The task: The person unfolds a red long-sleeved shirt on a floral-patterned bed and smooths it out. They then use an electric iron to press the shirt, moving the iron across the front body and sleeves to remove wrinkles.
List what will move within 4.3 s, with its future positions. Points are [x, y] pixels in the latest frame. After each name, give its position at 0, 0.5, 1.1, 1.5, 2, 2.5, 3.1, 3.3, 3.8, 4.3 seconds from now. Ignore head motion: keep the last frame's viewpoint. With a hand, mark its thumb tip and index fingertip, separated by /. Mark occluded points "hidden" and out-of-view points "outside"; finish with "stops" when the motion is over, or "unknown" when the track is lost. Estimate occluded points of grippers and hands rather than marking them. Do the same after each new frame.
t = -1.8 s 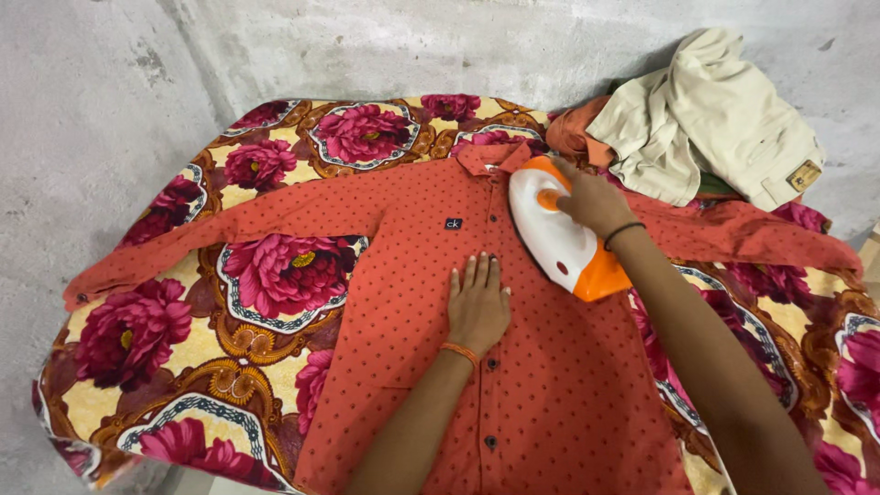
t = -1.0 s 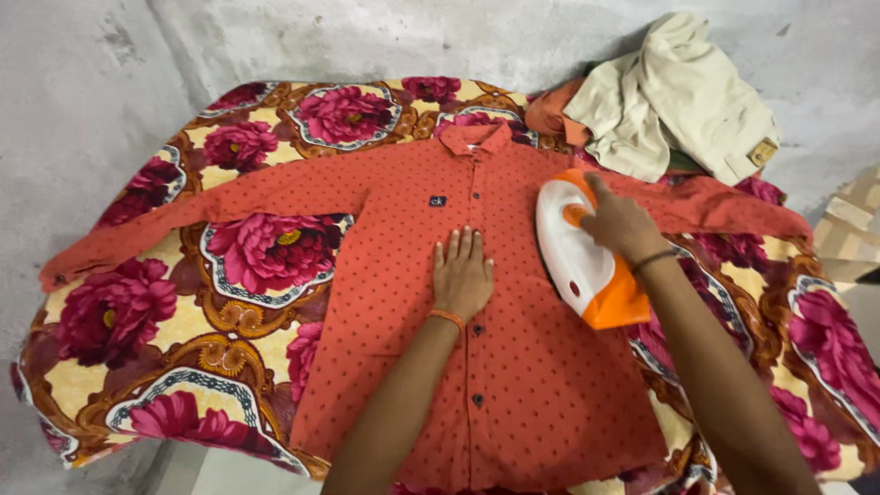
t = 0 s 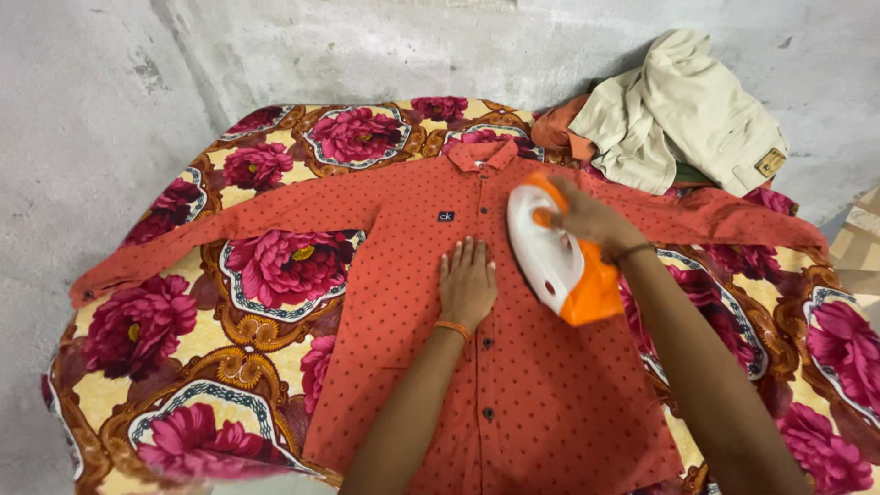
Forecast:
orange and white electric iron: [562, 250] [548, 265] [535, 227] [524, 215] [537, 225] [539, 256] [531, 247] [534, 257] [559, 320] [530, 254]
right hand: [546, 219]/[550, 171] [536, 237]/[534, 188] [524, 202]/[515, 158] [514, 190]/[506, 148] [527, 199]/[525, 154] [529, 235]/[526, 182] [515, 216]/[527, 172] [524, 232]/[528, 181] [547, 292]/[543, 235] [517, 220]/[534, 177]

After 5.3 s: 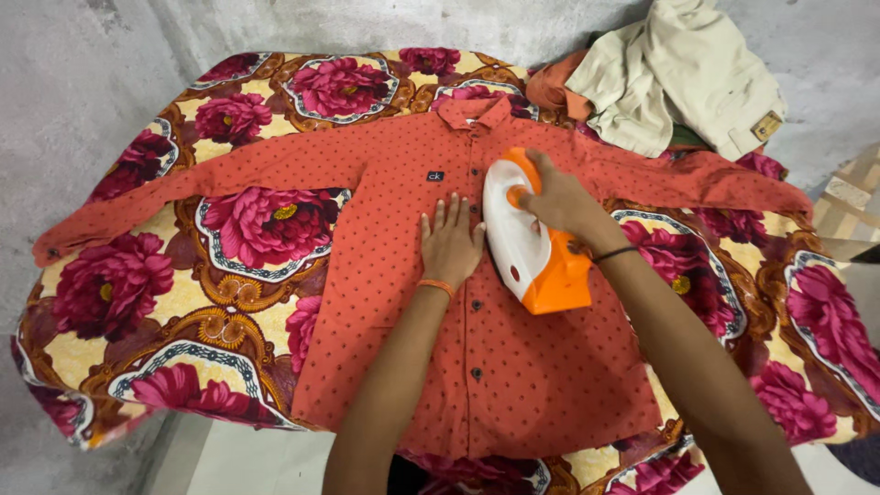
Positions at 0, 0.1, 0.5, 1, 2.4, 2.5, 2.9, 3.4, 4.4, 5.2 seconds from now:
orange and white electric iron: [532, 232] [546, 254] [602, 246] [616, 271] [587, 276] [591, 282] [610, 351] [614, 368] [437, 214] [441, 249]
left hand: [482, 226]/[461, 199] [483, 228]/[462, 200] [488, 228]/[464, 201] [491, 230]/[467, 204] [472, 216]/[452, 196] [469, 217]/[447, 196] [468, 220]/[445, 197] [458, 224]/[440, 198] [366, 220]/[346, 191] [391, 243]/[378, 213]
right hand: [514, 196]/[534, 148] [526, 215]/[541, 166] [588, 213]/[600, 163] [597, 239]/[607, 183] [584, 258]/[565, 196] [589, 271]/[563, 204] [609, 338]/[576, 266] [612, 361]/[572, 278] [414, 177]/[418, 127] [422, 217]/[420, 162]

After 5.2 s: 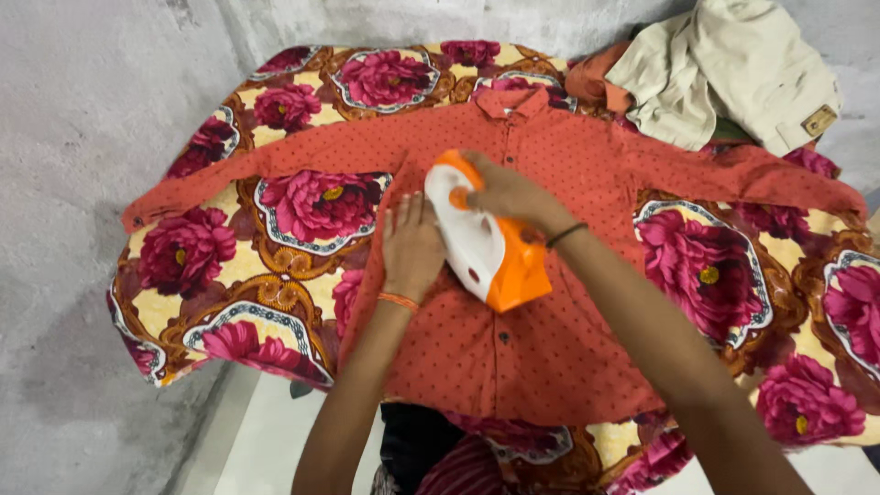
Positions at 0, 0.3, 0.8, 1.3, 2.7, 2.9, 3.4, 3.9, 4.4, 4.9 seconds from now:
orange and white electric iron: [480, 232] [523, 201] [530, 176] [519, 194] [477, 175] [474, 164] [469, 144] [467, 157] [466, 143] [467, 141]
left hand: [434, 225]/[424, 198] [484, 248]/[475, 209] [529, 318]/[503, 269] [523, 311]/[507, 274] [430, 182]/[417, 159] stops
right hand: [465, 201]/[466, 152] [522, 166]/[520, 124] [546, 130]/[550, 99] [517, 155]/[524, 113] [466, 153]/[466, 101] [461, 139]/[463, 92] [452, 116]/[462, 74] [453, 130]/[462, 86] [453, 110]/[465, 70] [455, 110]/[465, 69]

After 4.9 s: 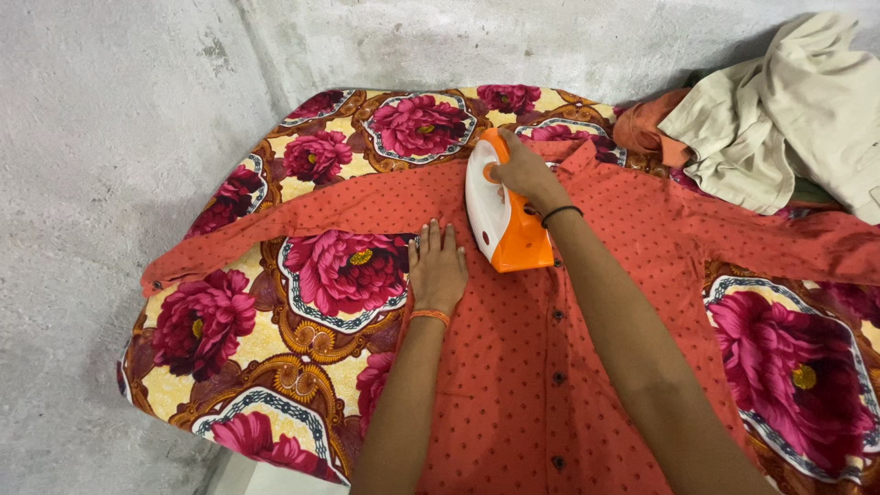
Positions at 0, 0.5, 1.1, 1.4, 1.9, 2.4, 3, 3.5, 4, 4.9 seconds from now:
orange and white electric iron: [505, 205] [504, 203] [502, 208] [501, 232] [502, 219] [502, 196] [516, 254] [518, 201] [505, 225] [502, 199]
right hand: [493, 173]/[505, 128] [492, 171]/[504, 126] [489, 176]/[505, 132] [486, 195]/[503, 149] [489, 185]/[504, 140] [492, 167]/[508, 126] [505, 213]/[525, 168] [509, 169]/[526, 128] [489, 195]/[502, 147] [488, 169]/[503, 125]

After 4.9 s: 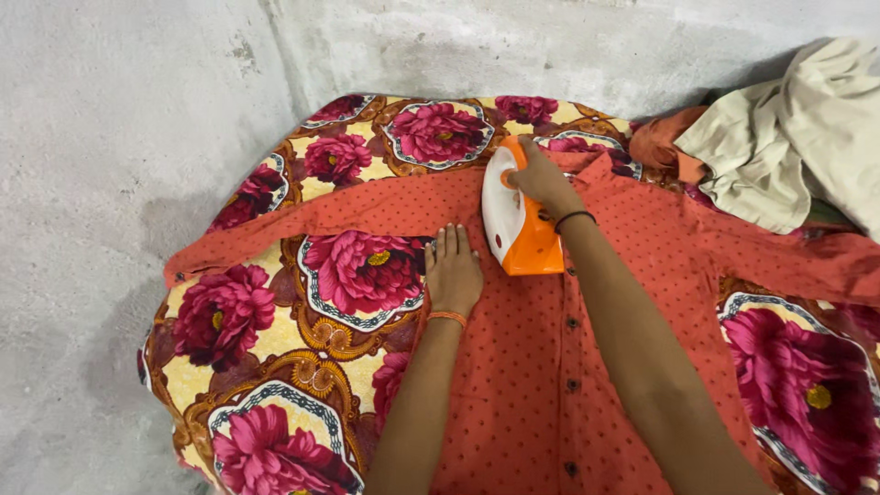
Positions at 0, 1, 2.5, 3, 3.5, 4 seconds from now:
orange and white electric iron: [518, 210] [516, 236] [500, 200] [514, 244] [529, 220] [528, 214]
right hand: [506, 180]/[522, 138] [504, 200]/[521, 157] [487, 168]/[499, 126] [501, 210]/[518, 166] [519, 188]/[538, 147] [519, 182]/[536, 141]

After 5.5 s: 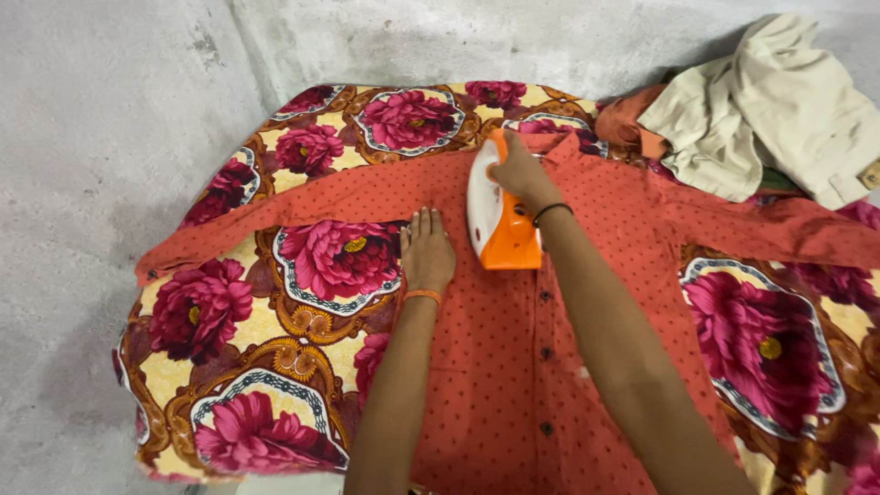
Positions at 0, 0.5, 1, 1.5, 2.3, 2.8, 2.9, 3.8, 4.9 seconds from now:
orange and white electric iron: [502, 203] [498, 259] [490, 230] [497, 308] [489, 322] [478, 361] [479, 358] [472, 397] [536, 306]
left hand: [445, 235]/[432, 209] [435, 237]/[423, 214] [434, 230]/[424, 208] [420, 261]/[414, 232] [413, 260]/[410, 235] [411, 260]/[406, 238] [410, 260]/[406, 239] [394, 240]/[396, 234] [471, 251]/[445, 228]
right hand: [492, 170]/[509, 131] [481, 225]/[494, 173] [476, 194]/[490, 151] [482, 275]/[488, 217] [471, 292]/[471, 231] [459, 332]/[461, 263] [452, 325]/[453, 254] [447, 368]/[440, 290] [517, 262]/[530, 209]

